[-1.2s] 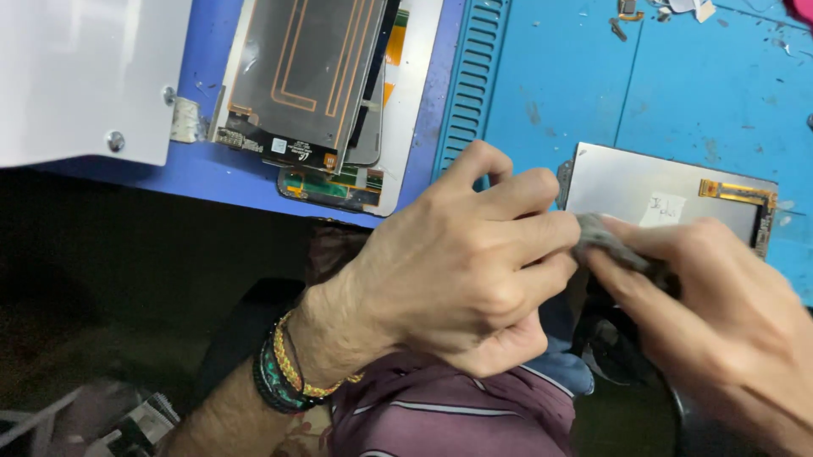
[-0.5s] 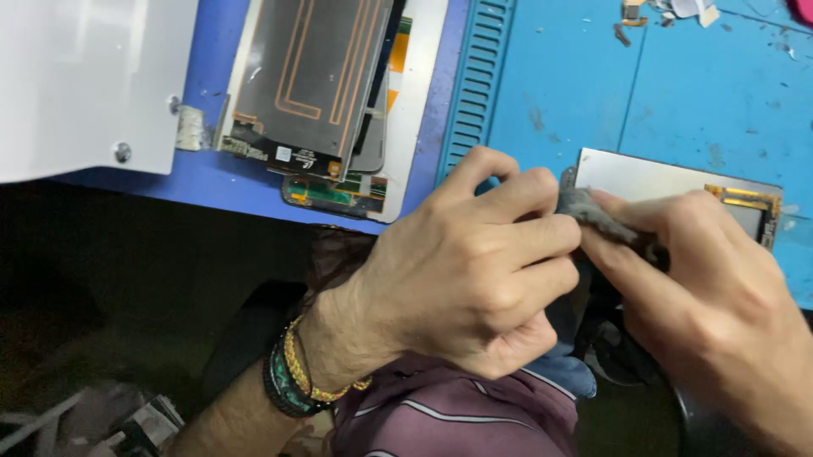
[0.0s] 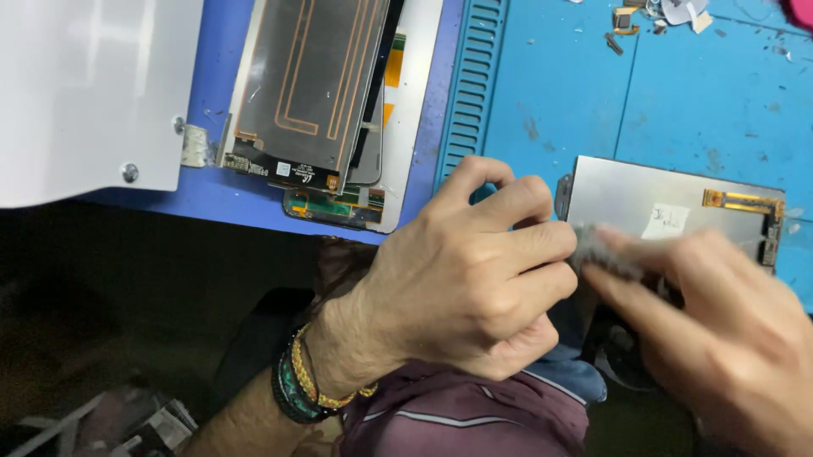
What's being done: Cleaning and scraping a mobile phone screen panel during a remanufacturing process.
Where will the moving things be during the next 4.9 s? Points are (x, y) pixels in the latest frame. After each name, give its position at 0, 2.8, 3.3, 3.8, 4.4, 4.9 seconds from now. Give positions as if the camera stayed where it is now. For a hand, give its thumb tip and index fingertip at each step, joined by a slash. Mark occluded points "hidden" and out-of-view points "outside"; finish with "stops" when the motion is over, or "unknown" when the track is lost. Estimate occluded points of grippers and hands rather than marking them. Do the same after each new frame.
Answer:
phone screen panel with silver back and white sticker: (667, 223) (688, 212) (680, 215) (677, 222) (679, 221) (685, 209)
thin metal scraper tool: hidden outside (803, 254) (802, 246) (793, 245) (788, 242)
left hand: (535, 287)/(524, 282) (803, 210)/(800, 180) (797, 207)/(789, 182) (805, 221)/(803, 197) (781, 222)/(790, 201) (792, 207)/(788, 195)
right hand: (623, 269)/(585, 232) outside outside outside outside/(804, 247) outside/(809, 248)

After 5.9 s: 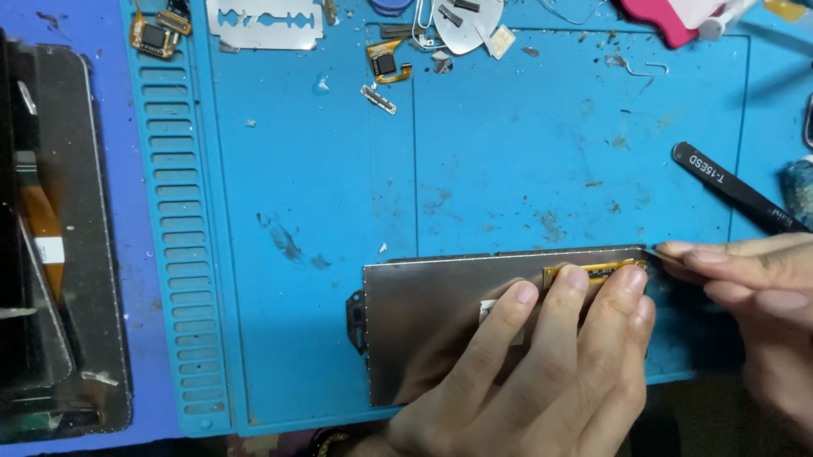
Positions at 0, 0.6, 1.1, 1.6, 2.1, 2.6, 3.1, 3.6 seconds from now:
phone screen panel with silver back and white sticker: (507, 325) (503, 322) (504, 324) (508, 329) (509, 338) (507, 329) (505, 334) (518, 344)
thin metal scraper tool: (681, 263) (714, 245) (672, 257) (690, 255) (715, 253) (652, 268) (609, 230) (674, 129)
left hand: (644, 334)/(633, 308) (638, 320)/(633, 306) (645, 334)/(635, 308) (657, 345)/(652, 315) (649, 365)/(653, 327) (637, 344)/(647, 313) (638, 375)/(648, 313) (658, 379)/(661, 338)
right hand: (736, 288)/(710, 278) (769, 255)/(720, 238) (751, 284)/(708, 266) (734, 243)/(722, 190) (710, 247)/(658, 225) (695, 228)/(655, 219) (693, 151)/(620, 168) (649, 131)/(677, 181)

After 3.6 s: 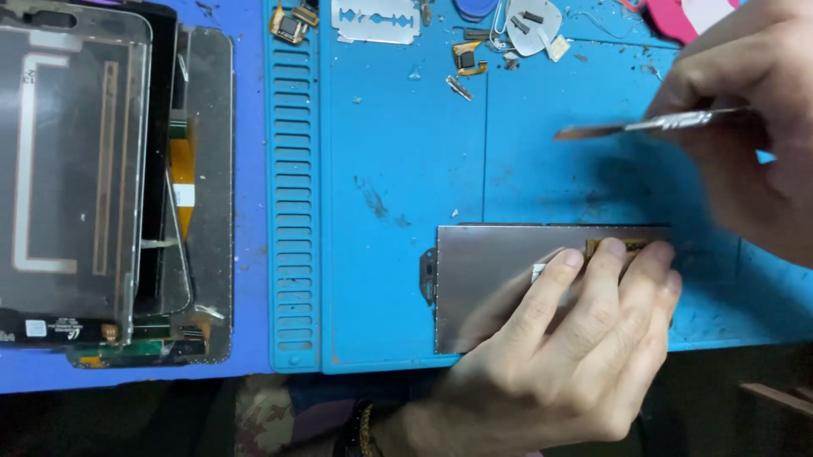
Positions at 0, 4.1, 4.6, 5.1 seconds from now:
phone screen panel with silver back and white sticker: (554, 288) (544, 296) (537, 285) (536, 284)
thin metal scraper tool: (667, 122) (694, 242) (669, 248) (634, 258)
left hand: (668, 299)/(668, 271) (583, 325)/(577, 294) (566, 336)/(569, 285) (569, 341)/(569, 285)
right hand: (649, 121)/(671, 164) (698, 214)/(688, 262) unknown

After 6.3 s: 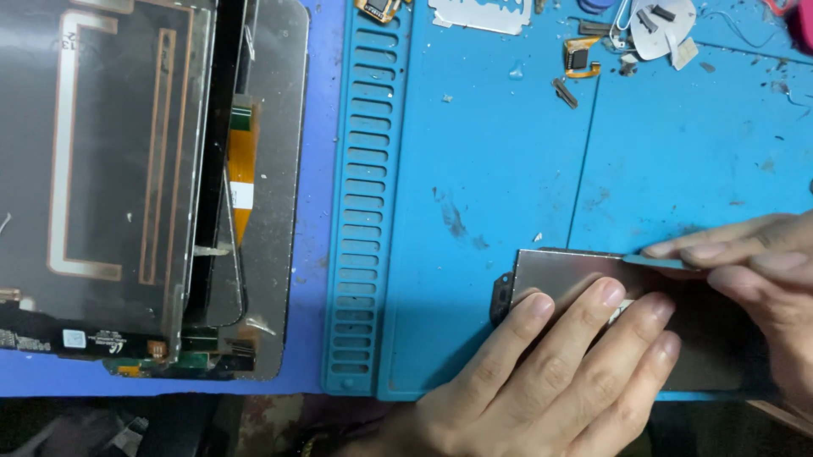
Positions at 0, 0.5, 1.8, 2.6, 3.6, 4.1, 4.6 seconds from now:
phone screen panel with silver back and white sticker: (635, 321) (625, 322) (623, 323) (621, 324) (623, 326) (628, 325) (711, 334)
thin metal scraper tool: (673, 264) hidden (670, 261) (629, 249) (612, 243) (668, 244) (715, 244)
left hand: (660, 390)/(674, 330) (653, 396)/(668, 325) (651, 393)/(663, 335) (647, 394)/(646, 344) (639, 402)/(640, 343) (660, 384)/(672, 355) (741, 416)/(743, 399)

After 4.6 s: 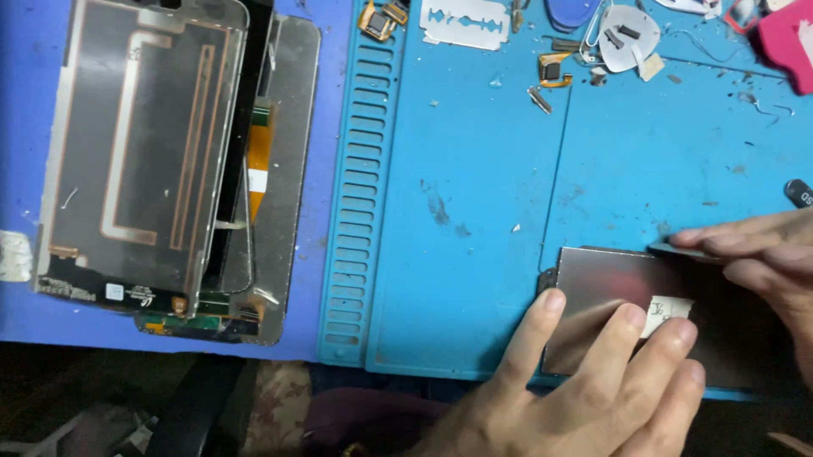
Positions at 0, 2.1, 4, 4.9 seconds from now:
phone screen panel with silver back and white sticker: (666, 319) (657, 313) (662, 322) (660, 334)
thin metal scraper tool: (692, 253) (704, 260) (709, 269) (714, 278)
left hand: (693, 391)/(692, 373) (632, 335)/(680, 362) (635, 349)/(686, 371) (632, 350)/(687, 381)
right hand: (752, 275)/(757, 244) (771, 275)/(775, 253) (746, 276)/(734, 274) (749, 284)/(729, 276)

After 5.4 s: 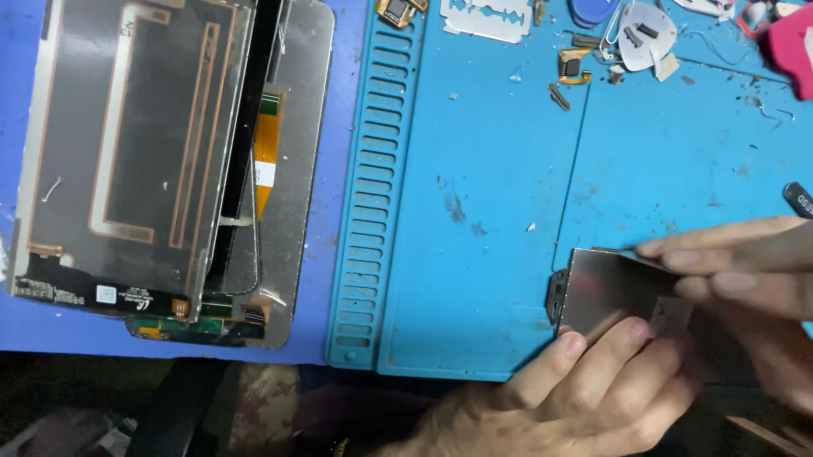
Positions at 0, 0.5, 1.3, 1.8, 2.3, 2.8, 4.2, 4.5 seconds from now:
phone screen panel with silver back and white sticker: (671, 319) (677, 319) (671, 317) (665, 318) (673, 322) (687, 319) (687, 319) (707, 337)
thin metal scraper tool: (658, 264) (698, 266) (686, 259) (636, 253) (637, 257) (751, 307) hidden hidden
left hand: (671, 398)/(701, 361) (652, 363)/(695, 366) (659, 374)/(696, 371) (660, 408)/(691, 367) (673, 405)/(697, 374) outside outside (721, 443)/outside
right hand: (729, 281)/(680, 263) (733, 271)/(713, 264) (732, 260)/(701, 257) (687, 253)/(651, 253) (688, 264)/(692, 261) outside/(776, 299) unknown

